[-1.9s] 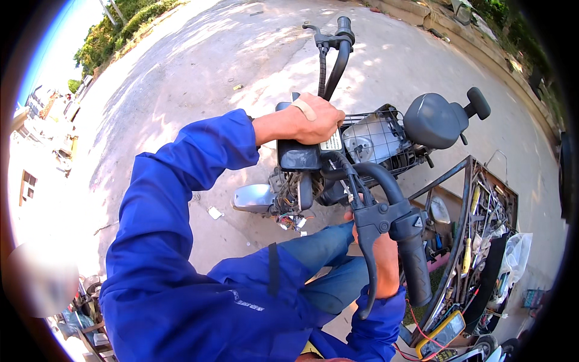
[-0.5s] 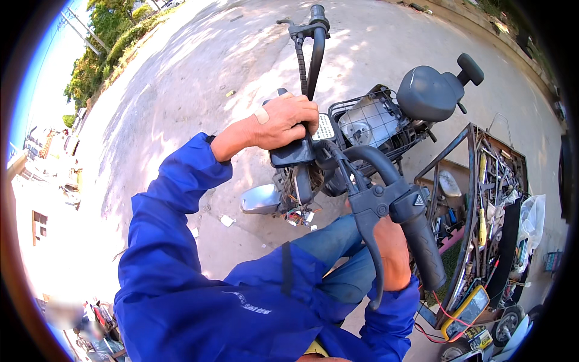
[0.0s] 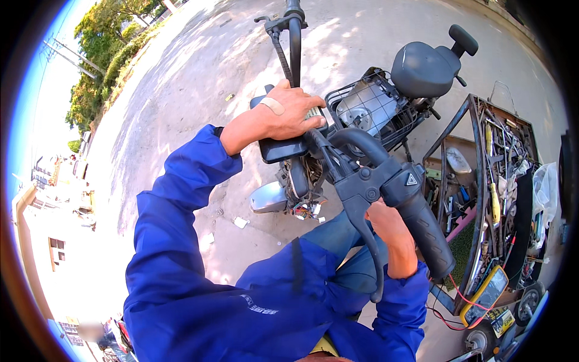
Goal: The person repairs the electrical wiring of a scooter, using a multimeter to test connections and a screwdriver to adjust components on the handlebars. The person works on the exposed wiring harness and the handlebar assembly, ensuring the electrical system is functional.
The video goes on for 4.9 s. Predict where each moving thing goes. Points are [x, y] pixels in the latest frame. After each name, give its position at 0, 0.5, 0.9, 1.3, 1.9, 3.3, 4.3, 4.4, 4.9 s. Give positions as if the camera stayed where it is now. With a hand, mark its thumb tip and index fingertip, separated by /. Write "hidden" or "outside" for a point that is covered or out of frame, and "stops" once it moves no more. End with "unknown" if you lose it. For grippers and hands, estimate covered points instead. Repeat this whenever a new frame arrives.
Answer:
long screwdriver with dark blue handle: [352, 172] [351, 174] [374, 165] [396, 184] hidden [388, 238] [487, 230] [492, 234] [405, 179]
black scooter handlebar with display unit: [297, 131] [296, 128] [281, 122] [281, 122] [281, 122] [281, 122] [294, 131] stops
left hand: [320, 122]/[319, 108] [295, 109]/[303, 97] [322, 264]/[327, 260] [332, 268]/[339, 267] [318, 262]/[324, 263] [306, 246]/[309, 241] [284, 129]/[282, 103] [284, 131]/[281, 103] [294, 135]/[277, 103]
right hand: [356, 200]/[355, 183] [352, 191]/[354, 175] [372, 187]/[380, 169] [385, 188]/[394, 175] [393, 196]/[403, 187] [382, 271]/[397, 254] [491, 267]/[488, 241] [492, 265]/[487, 238] [406, 198]/[410, 217]

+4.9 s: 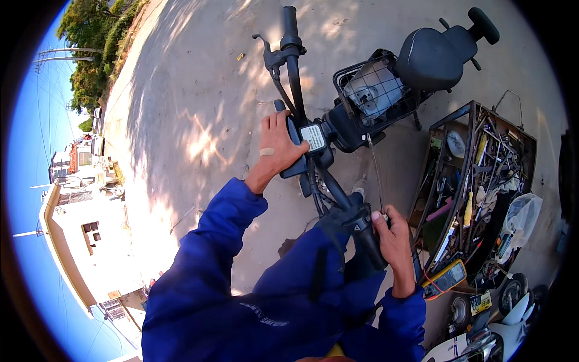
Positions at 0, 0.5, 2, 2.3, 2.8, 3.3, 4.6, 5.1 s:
long screwdriver with dark blue handle: [380, 195] [353, 148] [317, 130] [304, 129] [291, 126] [290, 127] [323, 135] [331, 137]
black scooter handlebar with display unit: [303, 142] [302, 148] [298, 156] [300, 155] [299, 158] [298, 159] [298, 156] [296, 161]
left hand: [303, 142]/[287, 113] [299, 149]/[284, 119] [301, 156]/[280, 126] [298, 170]/[283, 126] [299, 184]/[285, 130] [297, 186]/[286, 131] [304, 162]/[281, 126] [298, 167]/[277, 135]
right hand: [376, 211]/[379, 221] [350, 166]/[355, 165] [314, 158]/[316, 138] [318, 165]/[313, 130] [316, 166]/[307, 133] [317, 166]/[308, 133] [317, 158]/[318, 139] [314, 157]/[316, 148]

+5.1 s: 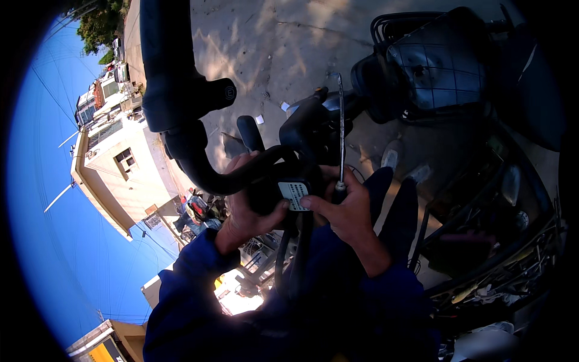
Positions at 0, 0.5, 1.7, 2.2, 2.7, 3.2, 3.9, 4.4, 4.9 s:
long screwdriver with dark blue handle: [342, 158] [340, 164] [324, 141] [408, 247] [344, 285] [350, 344] outside outside outside
black scooter handlebar with display unit: [282, 192] [272, 193] [278, 186] [284, 188] [293, 186] [323, 184] [438, 203] [448, 314] outside
left hand: [283, 202]/[255, 158] [271, 207]/[232, 166] [278, 191]/[257, 165] [275, 184]/[244, 156] [298, 212]/[289, 180] [302, 237]/[289, 197] [228, 202]/[229, 196] [235, 183]/[235, 177] [282, 175]/[273, 161]
right hand: [304, 201]/[316, 172] [297, 207]/[313, 185] [300, 188]/[313, 163] [356, 263]/[372, 236] [336, 302]/[345, 293] [348, 323]/[362, 314] [362, 354]/[386, 343] outside/[382, 361] outside/[376, 360]

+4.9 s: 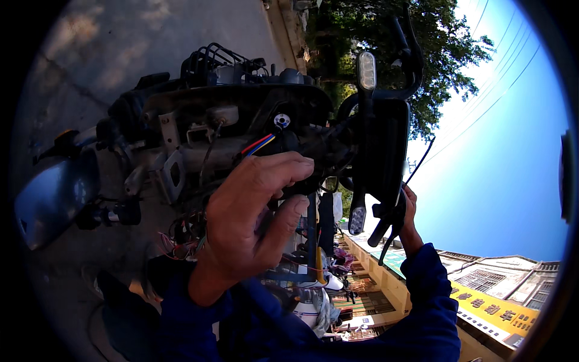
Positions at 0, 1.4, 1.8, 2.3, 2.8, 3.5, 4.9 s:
long screwdriver with dark blue handle: [413, 173] [414, 168] [410, 165] [404, 162] [398, 173] [316, 276] [304, 245]
black scooter handlebar with display unit: [387, 152] [387, 141] [377, 129] [352, 119] [370, 156] [343, 126] [366, 137]
left hand: [296, 205]/[303, 163] [325, 208]/[342, 179] [323, 195]/[331, 165] [318, 199]/[326, 165] [393, 189]/[407, 160] [359, 129]/[349, 103] [365, 131]/[366, 114]
right hand: [397, 185]/[388, 186] [399, 181]/[389, 182] [396, 177]/[387, 177] [393, 171]/[381, 170] [393, 184]/[384, 175] [314, 300]/[312, 286] [288, 273]/[299, 256]

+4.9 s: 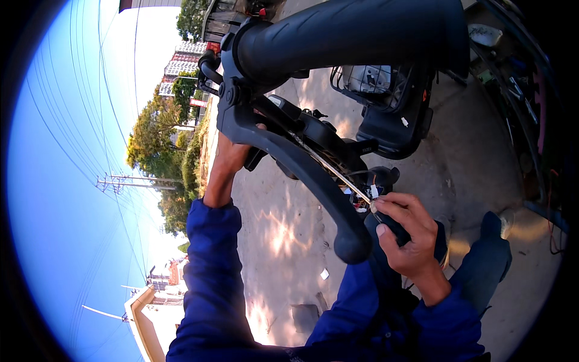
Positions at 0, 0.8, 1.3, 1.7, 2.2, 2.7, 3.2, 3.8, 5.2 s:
long screwdriver with dark blue handle: [356, 191] [370, 161] [368, 158] [372, 161] [386, 157] [378, 146] [392, 153] [366, 145] [415, 123]
black scooter handlebar with display unit: [261, 140] [254, 136] [252, 139] [255, 136] [258, 137] [262, 136] [260, 141] [261, 132] [266, 129]
left hand: [261, 127]/[258, 115] [283, 102]/[280, 105] [286, 106]/[286, 108] [291, 101]/[290, 111] [258, 124]/[260, 116] [266, 125]/[266, 114] [268, 127]/[269, 118] [265, 128]/[265, 125] [253, 135]/[250, 120]
right hand: [385, 223]/[383, 202] [394, 183]/[394, 163] [393, 180]/[392, 160] [401, 179]/[399, 159] [421, 173]/[415, 158] [411, 160]/[404, 148] [401, 157]/[394, 145] [398, 157]/[390, 146] [441, 148]/[431, 134]

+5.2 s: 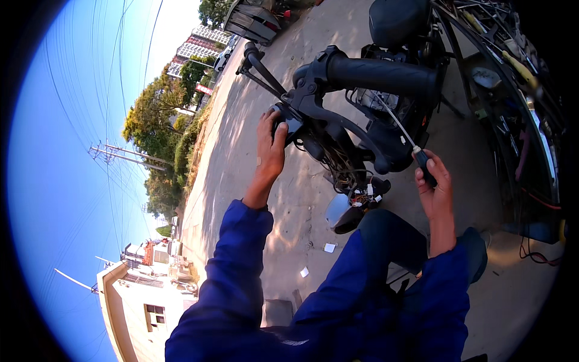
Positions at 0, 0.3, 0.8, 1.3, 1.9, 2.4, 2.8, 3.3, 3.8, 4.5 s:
long screwdriver with dark blue handle: [409, 139] [443, 156] [463, 211] outside outside outside outside hidden hidden hidden
black scooter handlebar with display unit: [289, 122] [286, 125] [287, 123] [320, 97] [385, 63] [368, 19] outside outside [334, 19] [345, 5]
left hand: [280, 124]/[276, 112] [292, 149]/[282, 118] [312, 144]/[285, 123] [408, 277]/[413, 271] [416, 273]/[423, 270] [303, 160]/[304, 157] [314, 151]/[314, 141] [315, 155]/[312, 142] [329, 148]/[315, 139] [327, 147]/[318, 145]
right hand: [427, 161]/[421, 150] [453, 184]/[444, 172] [421, 275]/[459, 237] [333, 16]/[341, 3] outside outside outside outside [333, 26]/[357, 16] [356, 15]/[381, 11]

